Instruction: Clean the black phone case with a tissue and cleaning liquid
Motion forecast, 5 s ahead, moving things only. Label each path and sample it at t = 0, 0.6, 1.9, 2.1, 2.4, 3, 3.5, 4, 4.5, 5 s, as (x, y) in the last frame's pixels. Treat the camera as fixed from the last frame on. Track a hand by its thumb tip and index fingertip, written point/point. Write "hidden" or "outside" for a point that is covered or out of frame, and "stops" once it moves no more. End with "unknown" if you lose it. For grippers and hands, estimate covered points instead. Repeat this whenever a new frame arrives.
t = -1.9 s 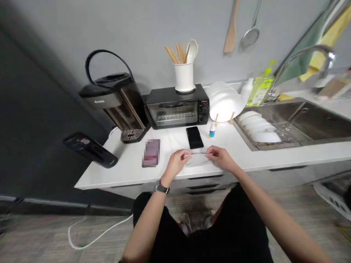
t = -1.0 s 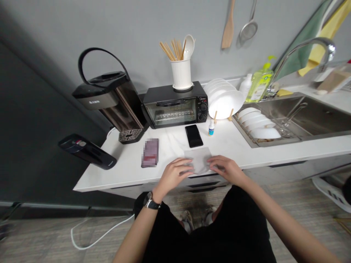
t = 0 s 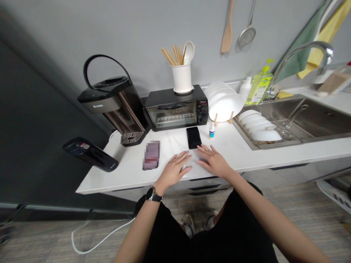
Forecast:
small spray bottle of cleaning liquid: (212, 131) (212, 131) (220, 219) (259, 191) (242, 183) (217, 155) (209, 156) (211, 155) stops
left hand: (191, 169)/(193, 156) (190, 170)/(190, 154) (198, 210)/(190, 217) (163, 183)/(160, 196) (183, 151)/(183, 158) (182, 133)/(181, 138) stops
right hand: (198, 162)/(194, 152) (206, 165)/(202, 153) (221, 220)/(227, 218) (248, 193)/(250, 198) (237, 168)/(231, 177) (212, 159)/(211, 144) (207, 157)/(198, 150) (209, 155)/(200, 148) (211, 155)/(202, 149) (210, 156)/(204, 147)

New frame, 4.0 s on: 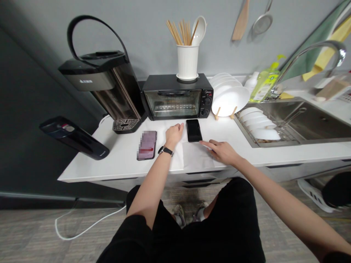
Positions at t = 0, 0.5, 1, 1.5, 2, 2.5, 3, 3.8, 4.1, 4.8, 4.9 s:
small spray bottle of cleaning liquid: (211, 150) (212, 150) (214, 149) (221, 137) (228, 126) (229, 123) stops
black smartphone: (194, 130) (194, 130) (194, 130) (194, 130) (194, 130) (194, 130) (194, 130) (191, 128) (183, 129) (211, 182) (211, 184)
black phone case: (194, 130) (194, 130) (194, 130) (194, 130) (194, 130) (194, 130) (194, 130) (191, 128) (183, 129) (211, 182) (211, 184)
left hand: (183, 124)/(181, 130) (183, 124)/(181, 130) (183, 124)/(182, 130) (217, 165)/(210, 162) (189, 145)/(189, 140) (186, 144)/(186, 140) (189, 150)/(187, 144) (198, 135)/(188, 127) (182, 141)/(181, 133) (195, 192)/(204, 171) (195, 193)/(205, 171)
right hand: (209, 150)/(200, 142) (211, 150)/(202, 142) (211, 151)/(204, 140) (211, 168)/(202, 159) (223, 129)/(234, 115) (226, 132)/(244, 122) (222, 160)/(222, 148) (221, 168)/(222, 157) (223, 169)/(221, 158) (225, 165)/(213, 168) (226, 166)/(213, 170)

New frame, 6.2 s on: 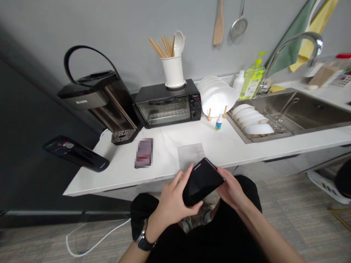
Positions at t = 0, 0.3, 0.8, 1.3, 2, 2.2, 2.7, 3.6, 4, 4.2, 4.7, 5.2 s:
white tissue: (190, 154) (190, 154) (190, 154) (190, 154) (190, 154) (190, 154) (190, 154) (199, 154) (202, 144) (196, 145) (188, 149) (192, 152)
black smartphone: (202, 182) (201, 182) (194, 179) (178, 131) (190, 131) (189, 132) stops
black phone case: (202, 182) (202, 182) (209, 175) (209, 152) (213, 149) (213, 149) (212, 145) (179, 155) (193, 152) (189, 154) (195, 151) (193, 152)
left hand: (197, 202)/(192, 165) (198, 199)/(191, 167) (195, 192)/(183, 168) (185, 147)/(172, 122) (189, 139)/(189, 127) (188, 139)/(187, 127) (208, 158)/(200, 136) (178, 166)/(169, 148) (193, 164)/(187, 143) (189, 163)/(183, 143) (189, 163)/(179, 141) (190, 164)/(182, 142)
right hand: (217, 167)/(207, 165) (215, 164)/(211, 163) (213, 163)/(205, 162) (217, 138)/(214, 136) (216, 136)/(215, 132) (216, 135)/(215, 132) (218, 133)/(218, 131) (206, 144)/(207, 146) (205, 145)/(203, 143) (201, 153)/(198, 146) (183, 164)/(189, 150) (196, 166)/(194, 155)

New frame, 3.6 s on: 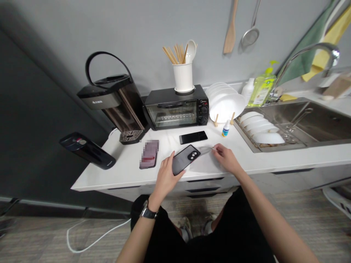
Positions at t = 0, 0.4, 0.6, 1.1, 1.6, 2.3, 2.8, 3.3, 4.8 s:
white tissue: (205, 159) (210, 150) (203, 150) (195, 153) (199, 157) (188, 159) (201, 157) (203, 149) (203, 150)
black phone case: (185, 159) (199, 157) (195, 158) (201, 156) (200, 156) (203, 156) (200, 156) stops
left hand: (183, 169)/(175, 151) (198, 169)/(193, 147) (194, 167)/(189, 146) (193, 167)/(186, 144) (194, 168)/(188, 146) (189, 166)/(190, 148) (195, 169)/(190, 148) (195, 168)/(192, 148) (196, 169)/(193, 149)
right hand: (213, 150)/(214, 152) (211, 150)/(210, 148) (207, 158)/(204, 151) (188, 168)/(194, 154) (201, 171)/(199, 160) (182, 168)/(186, 158) (203, 167)/(202, 159) (200, 159)/(206, 150) (197, 157)/(203, 151)

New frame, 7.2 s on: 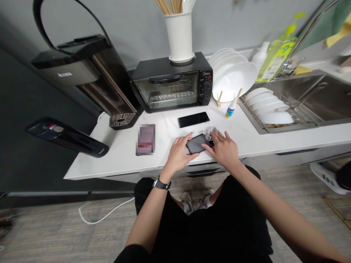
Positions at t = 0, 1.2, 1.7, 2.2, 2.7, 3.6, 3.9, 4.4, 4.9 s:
white tissue: (210, 134) (208, 141) (209, 137) (191, 147) (213, 137) (189, 145) (194, 146) (212, 134) (203, 130)
left hand: (198, 154)/(193, 132) (197, 153)/(191, 133) (197, 153)/(192, 133) (192, 152)/(192, 134) (197, 154)/(193, 133) (190, 151)/(192, 133) (193, 151)/(192, 133) (197, 152)/(192, 131) (196, 151)/(193, 132)
right hand: (203, 145)/(210, 134) (208, 149)/(208, 142) (204, 141)/(210, 135) (188, 158)/(188, 153) (212, 147)/(213, 138) (183, 155)/(185, 146) (191, 160)/(193, 148) (206, 145)/(213, 134) (190, 142)/(204, 131)

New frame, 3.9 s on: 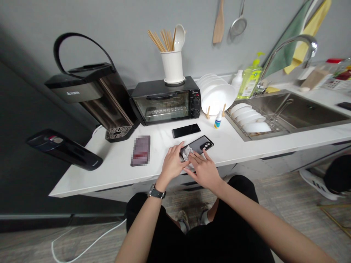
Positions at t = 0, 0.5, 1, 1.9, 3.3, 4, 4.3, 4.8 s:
white tissue: (187, 154) (203, 142) (195, 139) (202, 143) (199, 147) (184, 148) (188, 153) (203, 142)
right hand: (185, 167)/(187, 156) (199, 152)/(205, 142) (184, 150)/(197, 140) (199, 154)/(203, 143) (198, 158)/(200, 148) (174, 161)/(181, 149) (184, 166)/(184, 158) (201, 148)/(205, 141)

